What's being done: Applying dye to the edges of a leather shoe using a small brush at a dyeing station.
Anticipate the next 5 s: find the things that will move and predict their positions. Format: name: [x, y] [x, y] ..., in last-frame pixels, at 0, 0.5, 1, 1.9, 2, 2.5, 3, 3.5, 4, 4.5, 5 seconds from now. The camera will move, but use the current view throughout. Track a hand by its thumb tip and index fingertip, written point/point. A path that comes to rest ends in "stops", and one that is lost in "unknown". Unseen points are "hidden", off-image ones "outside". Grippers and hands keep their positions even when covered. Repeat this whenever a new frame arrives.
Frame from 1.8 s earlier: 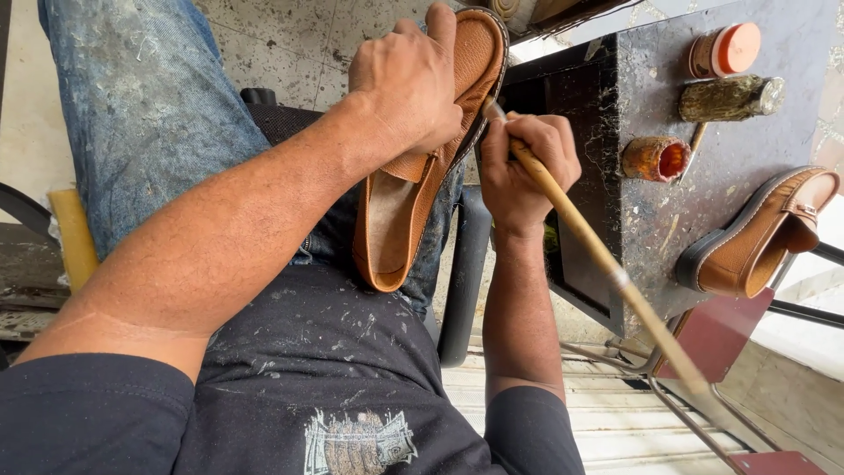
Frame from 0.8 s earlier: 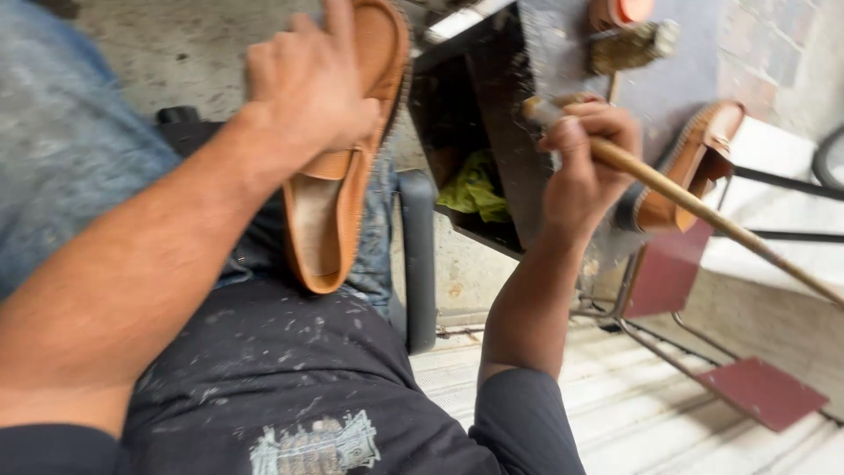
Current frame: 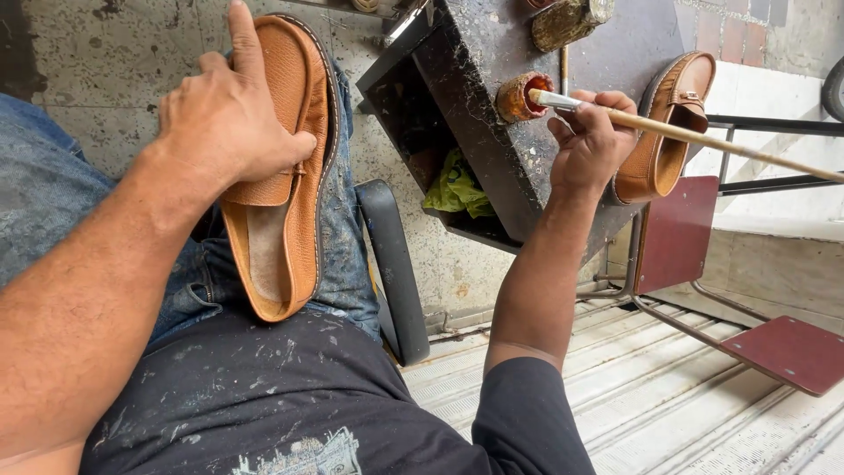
tan leather loafer: [280, 177] [294, 176] [299, 174] [299, 178] [299, 179] [312, 192] [312, 192] [309, 184] [290, 181] [290, 172] [304, 130]
long wooden-handled brush: [688, 135] [541, 170] [492, 128] [490, 180] [492, 181] [485, 121] [461, 75] [434, 221] [577, 163] [700, 94] [688, 112]
left hand: [319, 143]/outside [301, 137]/[256, 12] [304, 136]/[270, 52] [309, 138]/[263, 23] [302, 132]/[261, 20] [326, 116]/[291, 12] [315, 116]/[287, 5] [310, 137]/[283, 10] [311, 144]/[252, 35] [304, 159]/[225, 48] [313, 122]/[300, 14]
right hand: [583, 108]/[600, 100] [438, 144]/[442, 142] [346, 117]/[359, 111] [345, 119]/[344, 125] [345, 106]/[352, 115] [325, 126]/[326, 134] [334, 162]/[327, 158] [333, 117]/[336, 132] [467, 121]/[480, 139] [554, 98]/[554, 88] [594, 88]/[600, 96]

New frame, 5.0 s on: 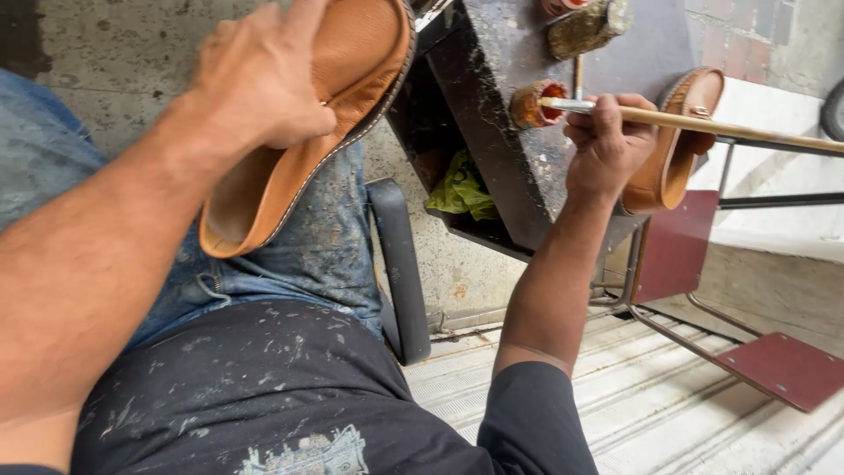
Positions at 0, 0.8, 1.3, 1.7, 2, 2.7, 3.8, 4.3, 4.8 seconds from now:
tan leather loafer: [316, 125] [325, 122] [330, 122] [334, 125] [334, 125] [329, 125] hidden [328, 128] [333, 128]
long wooden-handled brush: [699, 124] [516, 137] [536, 180] [501, 92] [483, 42] [501, 172] [513, 194] [525, 181] [556, 160]
left hand: [326, 118]/[318, 9] [318, 107]/[332, 33] [311, 108]/[331, 32] [340, 100]/[337, 30] [333, 92]/[337, 25] [317, 112]/[335, 10] unknown
right hand: [606, 96]/[612, 104] [372, 135]/[386, 127] [399, 107]/[410, 117] [358, 128]/[370, 117] [360, 110]/[374, 97] [363, 115]/[373, 128] [410, 105]/[419, 114] [413, 104]/[425, 112] [403, 104]/[409, 108]

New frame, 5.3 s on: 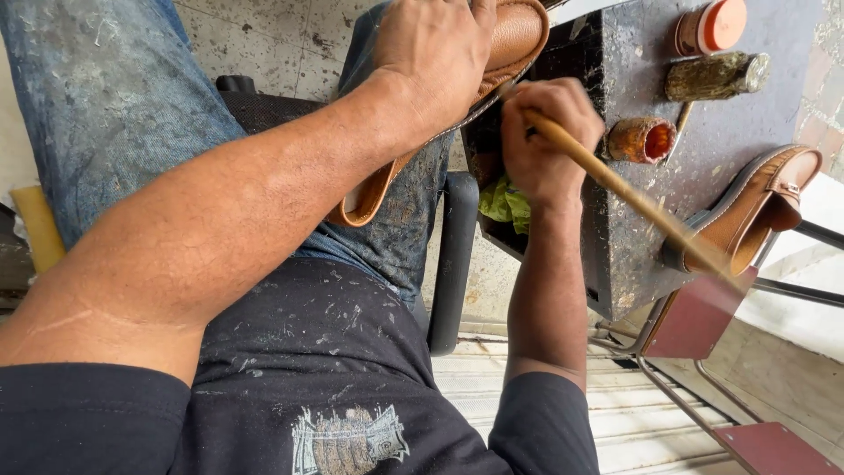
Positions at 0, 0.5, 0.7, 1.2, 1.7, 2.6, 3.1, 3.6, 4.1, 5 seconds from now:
tan leather loafer: [442, 111] [441, 111] [440, 110] [436, 107] [417, 95] [368, 129] [383, 143] [418, 152] [441, 162] [415, 32]
long wooden-handled brush: [630, 195] [663, 98] [661, 66] [655, 96] [632, 121] [441, 24] [524, 37] [597, 30] [648, 20] [601, 55]
left hand: [460, 53]/outside [459, 48]/outside [469, 62]/outside [453, 51]/outside [464, 72]/outside [405, 23]/outside outside outside/[467, 1] [470, 71]/[456, 51] [466, 48]/[510, 51]
right hand: [511, 92]/[517, 101] [492, 97]/[507, 95] [486, 103]/[500, 98] [482, 110]/[496, 107] [509, 159]/[520, 141] [416, 135]/[426, 136] [442, 135]/[438, 135] [467, 141]/[460, 123] [553, 99]/[537, 52] [446, 160]/[502, 115]

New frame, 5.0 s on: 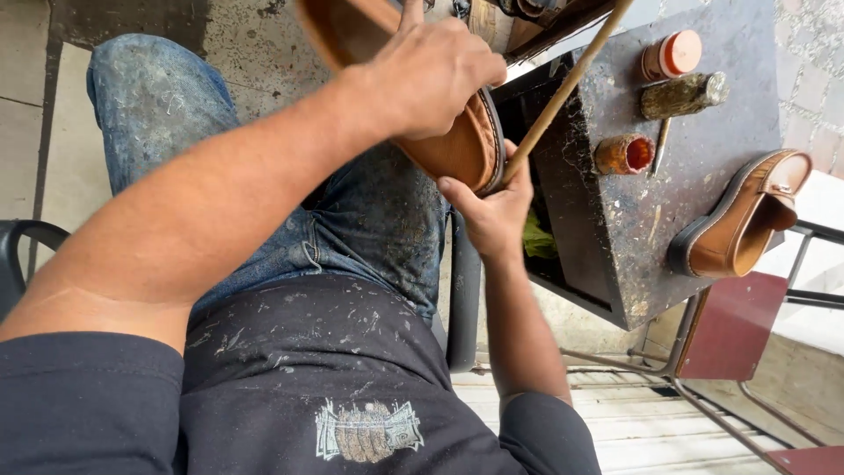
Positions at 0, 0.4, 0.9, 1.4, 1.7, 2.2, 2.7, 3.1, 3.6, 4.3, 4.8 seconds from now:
tan leather loafer: [415, 86] [423, 100] [427, 110] [425, 112] [429, 115] [417, 104] [413, 99] [420, 111] stops
long wooden-handled brush: [564, 90] [526, 118] [512, 132] [651, 184] [745, 257] [793, 195] [773, 219] [681, 229] [612, 185] [605, 189] [613, 206]
left hand: [456, 94]/[493, 94] [429, 204]/[476, 148] [433, 190]/[472, 163] [441, 184]/[467, 171] [445, 182]/[464, 175] [415, 186]/[460, 182] [417, 184]/[460, 175] [426, 178]/[455, 174] [439, 176]/[448, 174] stops
right hand: [447, 183]/[492, 144] [480, 183]/[475, 170] [481, 170]/[476, 167] [600, 191]/[564, 200] [705, 198]/[691, 195] [657, 168]/[658, 157] [689, 173]/[702, 173] [647, 180]/[621, 181] [490, 153]/[506, 150] [467, 141]/[483, 149] [463, 149]/[478, 158]

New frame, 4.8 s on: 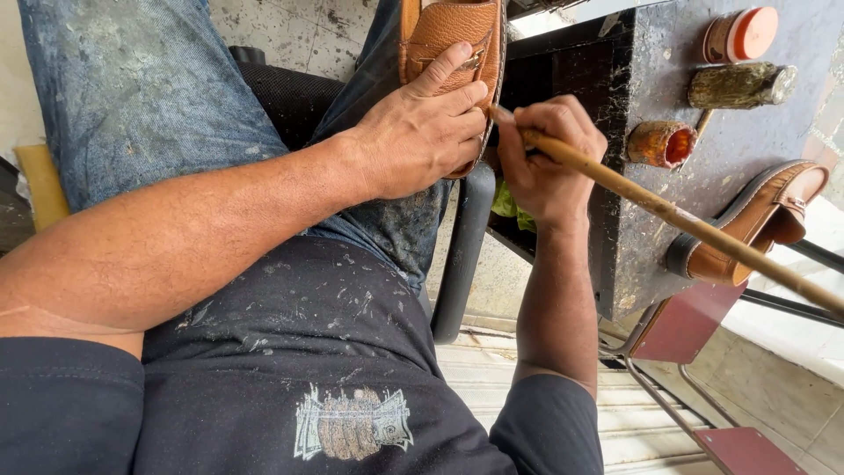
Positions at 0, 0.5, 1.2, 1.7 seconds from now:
long wooden-handled brush: [670, 212] [675, 159] [669, 146] [674, 174]
right hand: [503, 113]/[518, 128] [541, 141]/[575, 138] [516, 117]/[539, 122] [523, 99]/[544, 106]

